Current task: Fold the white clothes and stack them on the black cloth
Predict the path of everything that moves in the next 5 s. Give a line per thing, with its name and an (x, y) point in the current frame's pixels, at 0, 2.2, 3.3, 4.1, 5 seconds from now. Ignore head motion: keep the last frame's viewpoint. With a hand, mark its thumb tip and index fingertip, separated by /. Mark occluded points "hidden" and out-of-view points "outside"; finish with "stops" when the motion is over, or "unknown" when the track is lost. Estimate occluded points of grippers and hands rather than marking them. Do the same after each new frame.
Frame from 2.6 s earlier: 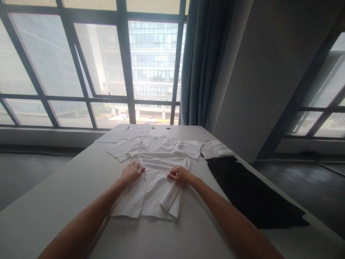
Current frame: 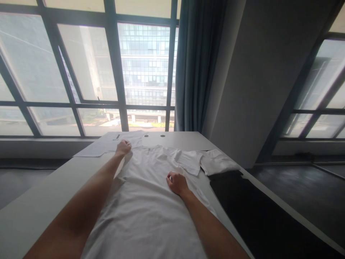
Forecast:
white T-shirt: (153, 189) (164, 189) (155, 206) (160, 205) (160, 208)
left hand: (130, 145)/(128, 144) (155, 150)/(152, 147) (129, 183)/(126, 190) (134, 208)/(124, 214) (107, 249)/(98, 246)
right hand: (167, 178)/(168, 178) (168, 179)/(167, 178) (126, 202)/(130, 210) (140, 208)/(143, 209) outside

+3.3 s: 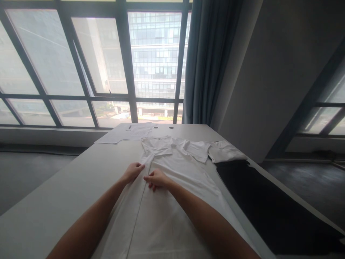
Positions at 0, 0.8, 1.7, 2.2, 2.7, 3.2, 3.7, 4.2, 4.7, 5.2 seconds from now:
white T-shirt: (167, 183) (172, 182) (173, 182) (172, 183) (171, 182) (169, 183) (169, 189) (166, 177) stops
left hand: (145, 165)/(143, 170) (151, 183)/(143, 187) (132, 208)/(126, 205) (162, 185)/(158, 170) (156, 176)/(152, 165) (155, 171)/(151, 162) (154, 180)/(151, 173) (145, 146)/(143, 148) (144, 138)/(144, 138) (144, 141)/(142, 140)
right hand: (143, 178)/(147, 184) (156, 182)/(158, 184) (155, 225)/(164, 221) (165, 165)/(165, 158) (165, 165)/(167, 158) (166, 167)/(169, 159) (164, 170)/(170, 166) (169, 155)/(169, 151) (171, 153)/(169, 152) (165, 156)/(165, 155)

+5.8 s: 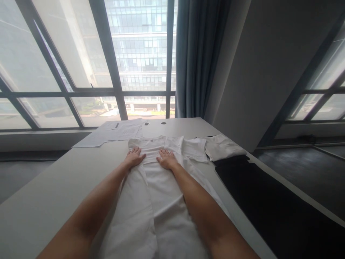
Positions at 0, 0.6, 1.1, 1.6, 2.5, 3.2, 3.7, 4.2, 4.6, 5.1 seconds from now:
white T-shirt: (161, 183) (169, 191) (159, 185) (152, 181) (149, 182) (150, 181) (151, 182) (149, 182) (152, 183) (151, 185)
left hand: (145, 155)/(140, 149) (139, 169)/(137, 160) (136, 164)/(136, 160) (136, 165)/(138, 162) (133, 163)/(136, 162) (135, 162)/(134, 151) (134, 160)/(136, 155) (132, 159)/(135, 154) (138, 166)/(138, 159) (138, 166)/(139, 163)

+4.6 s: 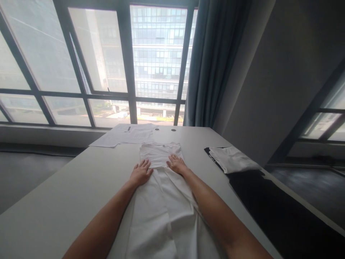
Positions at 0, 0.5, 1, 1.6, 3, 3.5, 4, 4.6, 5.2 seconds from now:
white T-shirt: (164, 189) (165, 190) (173, 174) (177, 175) (184, 187) (181, 183) (180, 181) (179, 177) (179, 177)
left hand: (152, 170)/(152, 163) (153, 170)/(153, 167) (162, 180)/(163, 172) (168, 186)/(169, 187) (172, 220)/(165, 220) (170, 225)/(165, 223) (181, 220)/(184, 209) outside/(196, 224) (192, 247)/(199, 227)
right hand: (168, 162)/(169, 156) (163, 174)/(162, 165) (172, 153)/(172, 149) (190, 171)/(196, 166) (217, 198)/(215, 192) (185, 207)/(189, 209) (198, 185)/(200, 180) (195, 165)/(197, 167) (193, 159)/(198, 158)

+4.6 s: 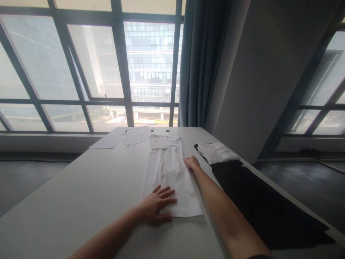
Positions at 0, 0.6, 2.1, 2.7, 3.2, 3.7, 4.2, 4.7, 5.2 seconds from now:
white T-shirt: (168, 169) (169, 169) (170, 174) (170, 174) (170, 175) (171, 175) (170, 176) (170, 178) (169, 175)
left hand: (172, 224)/(179, 201) (174, 217)/(181, 203) (154, 226)/(162, 202) (159, 191)/(157, 194) (156, 198)/(157, 194) (144, 202)/(154, 202) (148, 206)/(154, 209) (146, 176)/(146, 180) (151, 154)/(152, 158)
right hand: (183, 159)/(186, 162) (183, 155)/(187, 154) (186, 189)/(184, 185) (194, 226)/(186, 205) (203, 191)/(195, 193) (215, 216)/(195, 207) (199, 201)/(197, 203) unknown

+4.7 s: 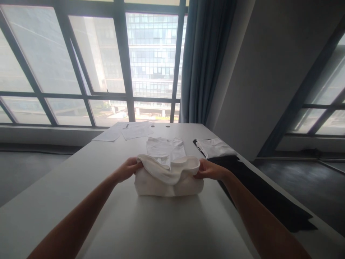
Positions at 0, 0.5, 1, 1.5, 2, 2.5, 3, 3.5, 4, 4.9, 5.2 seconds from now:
white T-shirt: (168, 167) (167, 165) (166, 163) (167, 162) (166, 161) (166, 160) (167, 160) (167, 160) (166, 156) (171, 161) (169, 168)
left hand: (145, 164)/(145, 169) (150, 145)/(151, 149) (150, 154)/(148, 150) (157, 155)/(157, 150) (165, 173)/(165, 165) (156, 165)/(153, 159) (162, 172)/(160, 163) (158, 191)/(162, 175) (151, 170)/(153, 171) (152, 166)/(152, 165) (144, 152)/(142, 154)

